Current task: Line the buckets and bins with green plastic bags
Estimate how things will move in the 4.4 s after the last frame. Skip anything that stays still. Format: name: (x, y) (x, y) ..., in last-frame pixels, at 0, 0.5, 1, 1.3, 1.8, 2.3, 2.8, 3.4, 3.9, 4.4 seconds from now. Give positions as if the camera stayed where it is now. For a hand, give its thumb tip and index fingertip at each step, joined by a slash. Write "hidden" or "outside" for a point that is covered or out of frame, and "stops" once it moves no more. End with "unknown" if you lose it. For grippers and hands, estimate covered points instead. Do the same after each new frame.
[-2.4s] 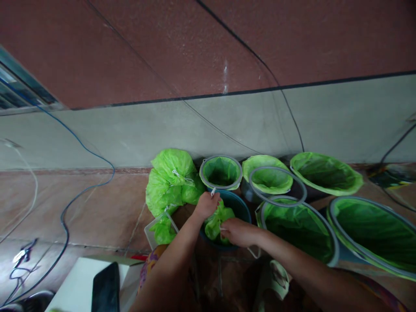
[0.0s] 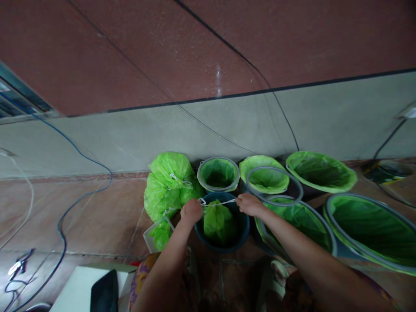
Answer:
left hand: (204, 202)/(203, 208) (217, 194)/(217, 205) (227, 209)/(226, 212) (221, 202)/(222, 207) (217, 199)/(219, 206) (215, 202)/(218, 205) (214, 209)/(218, 205) (210, 213)/(210, 212) (223, 233)/(219, 228) (219, 201)/(219, 205)
right hand: (233, 201)/(237, 209) (223, 198)/(228, 206) (218, 198)/(217, 198) (218, 205)/(215, 204) (218, 210)/(213, 201) (221, 206)/(217, 209) (221, 209)/(221, 207) (237, 202)/(233, 200) (227, 236)/(221, 224) (219, 213)/(215, 212)

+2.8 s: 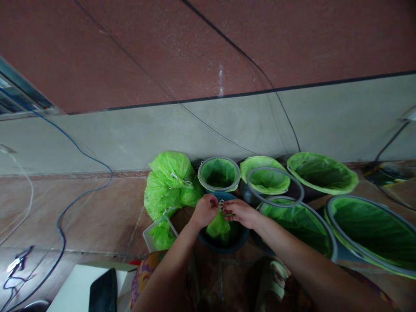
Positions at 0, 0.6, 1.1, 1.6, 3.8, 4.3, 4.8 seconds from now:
small green drawstring bag bundle: (219, 226) (221, 224) (220, 228) (217, 224) hidden (175, 215) hidden
empty green plastic bag: (162, 234) (162, 234) (162, 234) (162, 234) (151, 221) (154, 227) (133, 224)
left hand: (215, 209)/(218, 205) (210, 213)/(211, 212) (223, 234)/(219, 229) (219, 201)/(219, 205) (164, 225)/(162, 223) (161, 231)/(163, 233) (153, 228)/(159, 217)
right hand: (222, 210)/(222, 207) (237, 202)/(234, 201) (227, 236)/(221, 224) (219, 213)/(215, 212) unknown

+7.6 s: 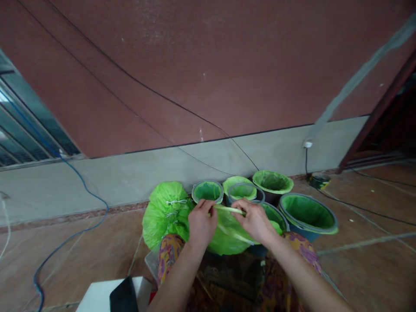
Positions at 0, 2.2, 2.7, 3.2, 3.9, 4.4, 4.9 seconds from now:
empty green plastic bag: (228, 232) (214, 179) (191, 223) (199, 260) (169, 280) (164, 283) (162, 286)
left hand: (212, 209)/(217, 205) (133, 201)/(131, 190) (138, 224)/(144, 225) (162, 245)/(168, 239) (142, 280)/(141, 276) (131, 301)/(129, 288) unknown

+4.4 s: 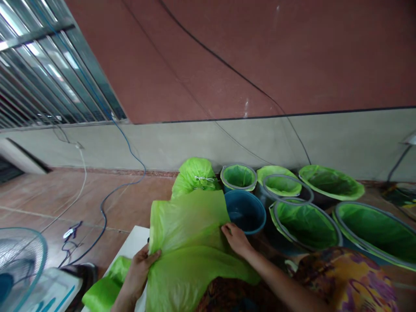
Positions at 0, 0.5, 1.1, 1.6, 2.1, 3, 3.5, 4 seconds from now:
empty green plastic bag: (192, 247) (189, 247) (216, 236) (230, 213) (305, 226) (317, 208) (320, 221) (326, 236)
right hand: (223, 227)/(221, 229) (228, 215)/(227, 218) (258, 213)/(258, 216) (297, 207)/(292, 204) outside outside outside outside

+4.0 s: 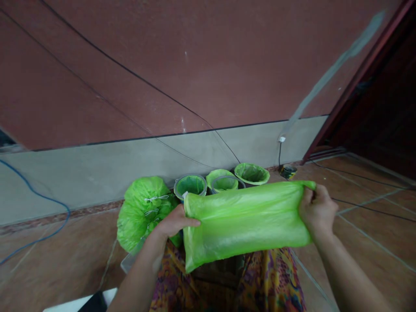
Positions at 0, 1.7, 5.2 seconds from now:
empty green plastic bag: (246, 223) (236, 217) (199, 208)
right hand: (307, 190)/(304, 192) (295, 213)/(285, 219) (223, 214)/(223, 211)

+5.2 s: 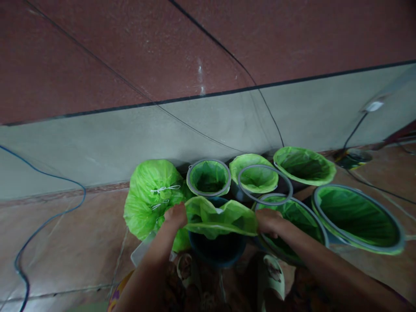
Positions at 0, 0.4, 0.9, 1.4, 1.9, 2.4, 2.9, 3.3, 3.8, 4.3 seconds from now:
empty green plastic bag: (220, 218) (214, 229) (223, 237) (227, 236) (230, 233) (237, 240) (234, 228) (232, 233) (229, 232) (227, 226)
left hand: (183, 219)/(185, 210) (189, 226)/(194, 203) (199, 214)/(200, 215) (201, 205)/(200, 208) (200, 203)/(202, 205) (220, 207)/(222, 209) (196, 200)/(199, 200) (201, 199)/(205, 198) (205, 206)/(210, 204) (199, 204)/(204, 203)
right hand: (258, 233)/(259, 229) (234, 224)/(222, 210) (241, 214)/(239, 219) (234, 218)/(232, 206) (249, 209)/(248, 209) (229, 206)/(225, 208) (241, 197)/(244, 205) (238, 212)/(235, 196) (239, 196)/(234, 195) (254, 201)/(251, 203)

